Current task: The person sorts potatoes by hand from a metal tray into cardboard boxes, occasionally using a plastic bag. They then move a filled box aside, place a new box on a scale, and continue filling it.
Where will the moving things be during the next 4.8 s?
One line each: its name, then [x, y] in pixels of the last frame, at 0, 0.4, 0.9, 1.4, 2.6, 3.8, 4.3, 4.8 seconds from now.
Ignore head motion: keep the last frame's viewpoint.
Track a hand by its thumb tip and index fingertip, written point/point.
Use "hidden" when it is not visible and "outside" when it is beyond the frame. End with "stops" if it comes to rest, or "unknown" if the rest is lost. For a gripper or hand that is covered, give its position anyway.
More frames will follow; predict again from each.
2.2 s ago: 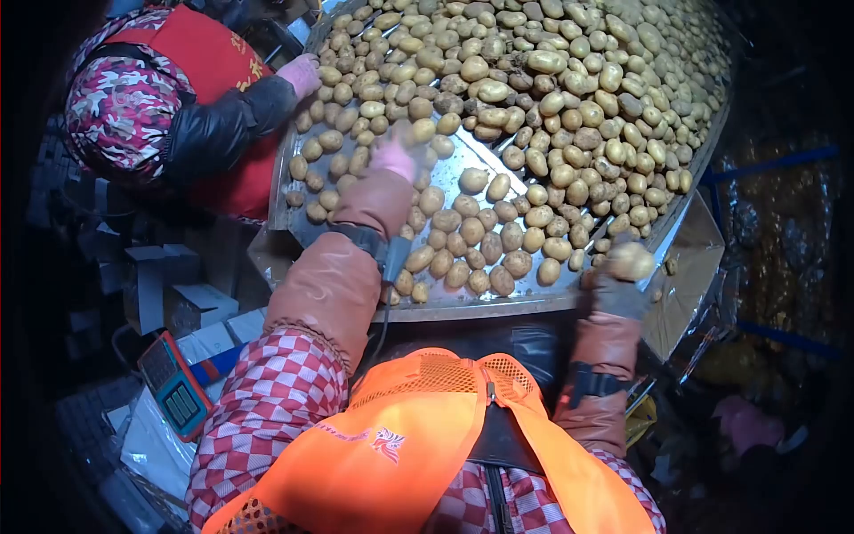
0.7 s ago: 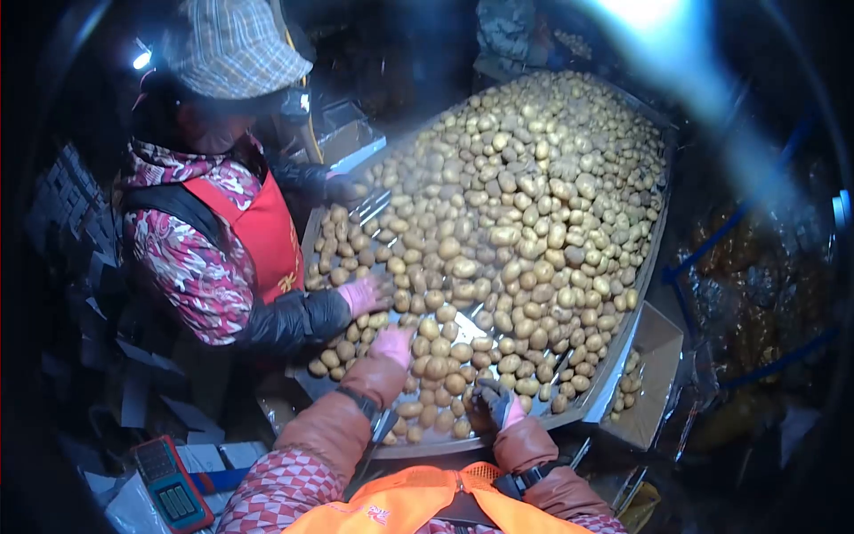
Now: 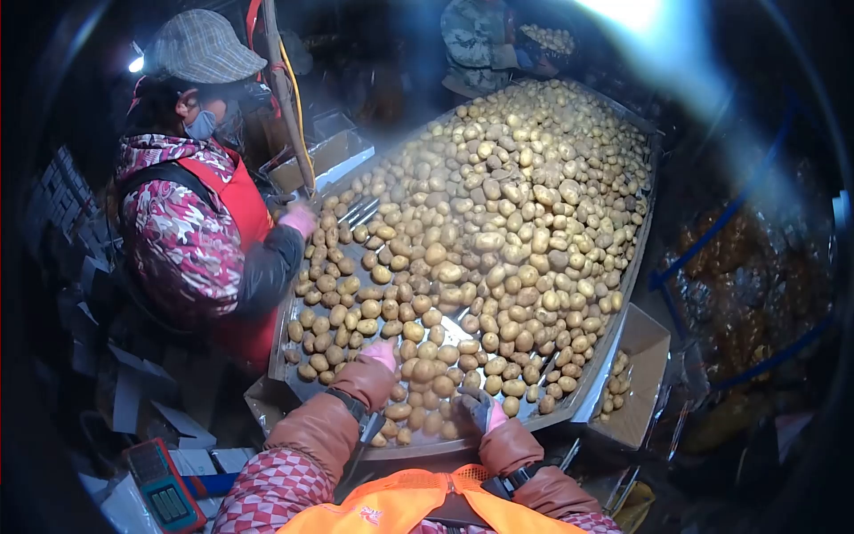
small yellow potato: hidden hidden [452, 361] [639, 349] hidden hidden hidden hidden
left hand: [387, 371]/[387, 351] [390, 352]/[393, 340] [456, 373]/[448, 345] [407, 362]/[394, 334] [410, 361]/[398, 339] stops
right hand: [461, 399]/[457, 391] [464, 394]/[457, 388] [477, 361]/[451, 361] [645, 336]/[633, 325] [488, 246]/[494, 233] [535, 235]/[545, 226] [542, 224]/[557, 214] [552, 238]/[549, 225]

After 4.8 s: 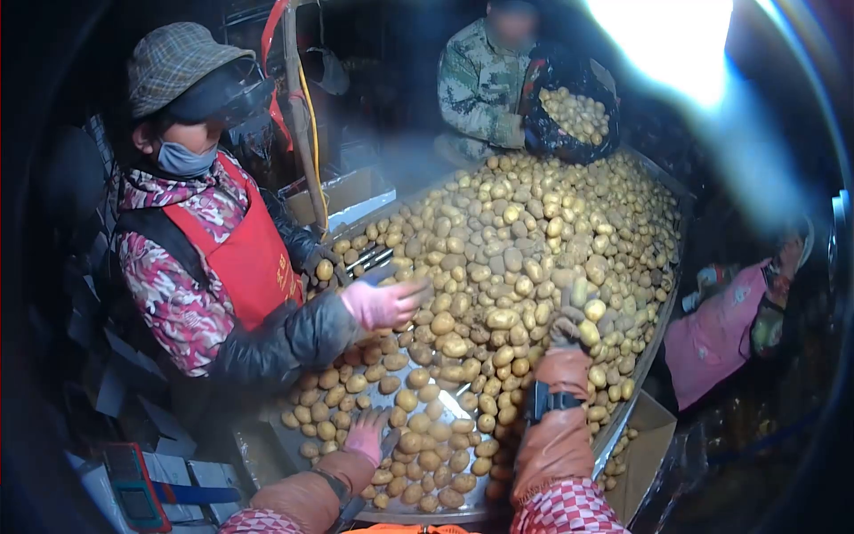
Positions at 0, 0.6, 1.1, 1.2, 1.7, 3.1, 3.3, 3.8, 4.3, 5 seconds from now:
handful of yellow potatoes: [590, 322] [574, 324] [564, 460] [581, 494] hidden hidden hidden hidden hidden hidden
round brown blemished potato: hidden hidden hidden hidden hidden hidden hidden hidden [588, 408] [590, 490]
large oblong potato: hidden hidden hidden hidden hidden hidden hidden hidden [590, 377] [603, 466]
left hand: [395, 433]/[386, 409] [389, 440]/[380, 415] [395, 436]/[389, 413] [396, 437]/[391, 414] [396, 432]/[392, 411] [393, 473]/[391, 452] [390, 473]/[389, 451] [384, 475]/[389, 451] [383, 475]/[389, 451] [389, 470]/[393, 450]
right hand: [569, 331]/[569, 315] [553, 375]/[561, 371] [579, 451]/[565, 443] [597, 489]/[585, 479] outside [625, 367]/[619, 357] [629, 357]/[628, 358] [607, 353]/[616, 350] [603, 387]/[603, 375] [610, 473]/[607, 456]

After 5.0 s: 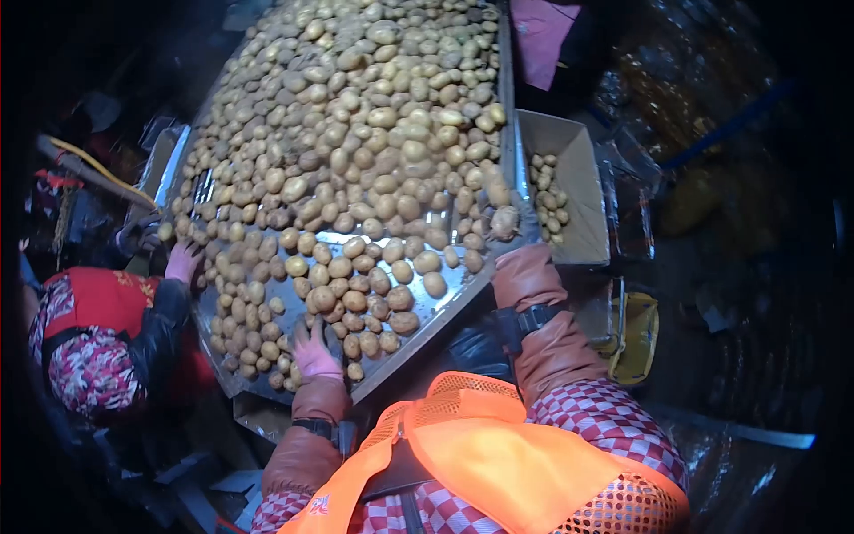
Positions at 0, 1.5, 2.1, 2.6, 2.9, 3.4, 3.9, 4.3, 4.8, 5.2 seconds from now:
round brown blemished potato: [504, 222] [438, 259] [409, 246] [358, 341] [368, 344] [373, 344] [394, 301] [385, 303] [378, 314] [373, 324]
large oblong potato: [496, 190] [368, 271] [353, 303] [332, 312] [352, 311] [354, 316] [364, 305] [373, 297] [383, 287] [378, 295]
left hand: [332, 335]/[319, 316] [339, 267]/[383, 267] [326, 290]/[366, 283] [317, 308]/[333, 299] [343, 321]/[345, 300] [333, 326]/[337, 304] [344, 352]/[328, 328] stops
right hand: [509, 193]/[494, 178] [442, 232]/[421, 225] [404, 250]/[384, 246] [344, 309]/[335, 324] [358, 309]/[348, 323] [358, 312]/[349, 324] [394, 273]/[376, 285] [388, 275]/[370, 285] [392, 279]/[372, 282] [389, 283]/[366, 287]

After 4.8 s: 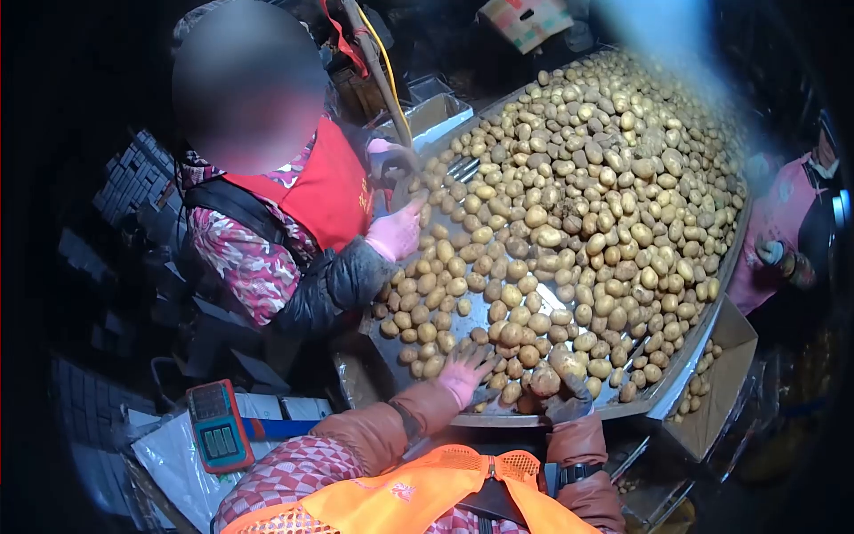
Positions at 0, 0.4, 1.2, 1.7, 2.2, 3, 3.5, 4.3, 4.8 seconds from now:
round brown blemished potato: [544, 382] [537, 386] [551, 377] [561, 379] [582, 379] [648, 459] [659, 465] hidden hidden
large oblong potato: [566, 366] [559, 368] [573, 364] [585, 366] [610, 367] [665, 463] [672, 471] hidden hidden
left hand: [491, 389]/[495, 356] [488, 389]/[492, 359] [500, 409]/[506, 383] [494, 395]/[500, 371] [487, 407]/[495, 384] [484, 412]/[495, 392] unknown
right hand: [578, 365]/[558, 355] [577, 367]/[553, 356] [595, 367]/[567, 353] [609, 376]/[579, 358] [643, 384]/[612, 353] [680, 475]/[671, 448] [692, 481]/[684, 457] [663, 408]/[657, 395] [534, 370]/[533, 364]

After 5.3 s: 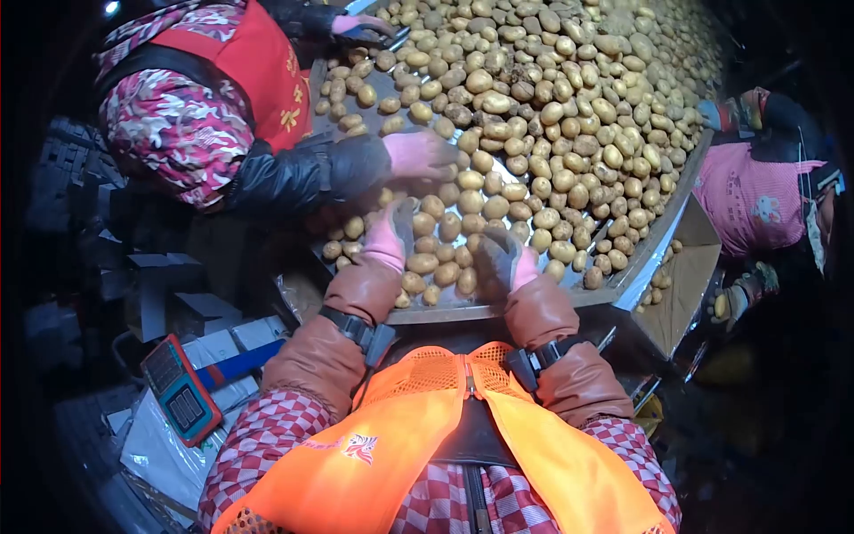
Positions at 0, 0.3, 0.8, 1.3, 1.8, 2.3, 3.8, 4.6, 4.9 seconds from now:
round tan potato: hidden [480, 247] [506, 251] [531, 222] [610, 271] [663, 308] hidden hidden hidden
oval yellow potato: hidden hidden hidden hidden [491, 240] [672, 285] hidden hidden hidden
round yellow potato: hidden hidden hidden hidden hidden hidden [487, 264] [540, 252] [547, 252]
oblong yellow potato: hidden hidden hidden hidden hidden hidden [454, 209] [539, 219] [537, 219]
left hand: [411, 213]/[409, 201] [454, 236]/[459, 218] [441, 193]/[447, 174] [447, 189]/[440, 179] [500, 255]/[497, 220] [443, 245]/[442, 224] [449, 210]/[452, 194] [469, 205]/[464, 177] [486, 212]/[492, 199]
right hand: [483, 245]/[484, 232] [479, 235]/[473, 221] [524, 222]/[496, 226] [525, 237]/[514, 213] [531, 226]/[501, 222] [668, 287]/[660, 277] [490, 229]/[470, 230] [531, 234]/[545, 201] [523, 243]/[544, 200]

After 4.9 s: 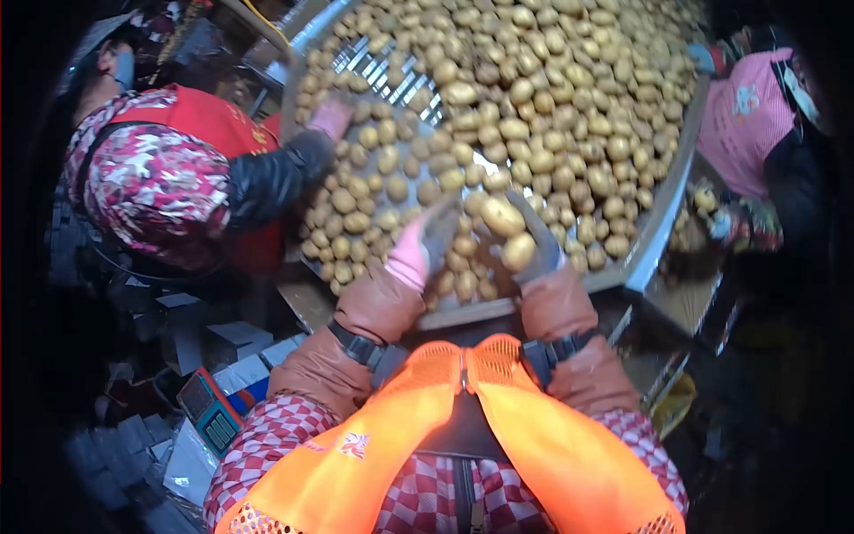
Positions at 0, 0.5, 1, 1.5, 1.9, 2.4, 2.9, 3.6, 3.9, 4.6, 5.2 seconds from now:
round yellow potato: [518, 251] [523, 268] [692, 268] hidden hidden hidden hidden hidden hidden hidden hidden
oblong yellow potato: [502, 216] [507, 233] [687, 253] hidden hidden hidden hidden hidden hidden hidden hidden
small tan potato: hidden hidden hidden hidden hidden hidden hidden hidden hidden [456, 240] [476, 235]
left hand: [451, 217]/[458, 201] [483, 241]/[489, 221] [377, 234]/[377, 219] [384, 279]/[380, 252] [341, 220]/[320, 204] [332, 226]/[331, 201] [344, 199]/[337, 187] [371, 257]/[374, 244] [365, 251]/[362, 243] [375, 265]/[368, 247] [408, 249]/[403, 221]
right hand: [489, 246]/[507, 194] [511, 252]/[513, 213] [706, 254]/[699, 244] [588, 211]/[585, 199] [500, 222]/[499, 208] [443, 253]/[449, 212] [449, 243]/[447, 225] [564, 229]/[551, 225] [474, 233]/[477, 236] [479, 223]/[461, 212] [499, 222]/[458, 220]

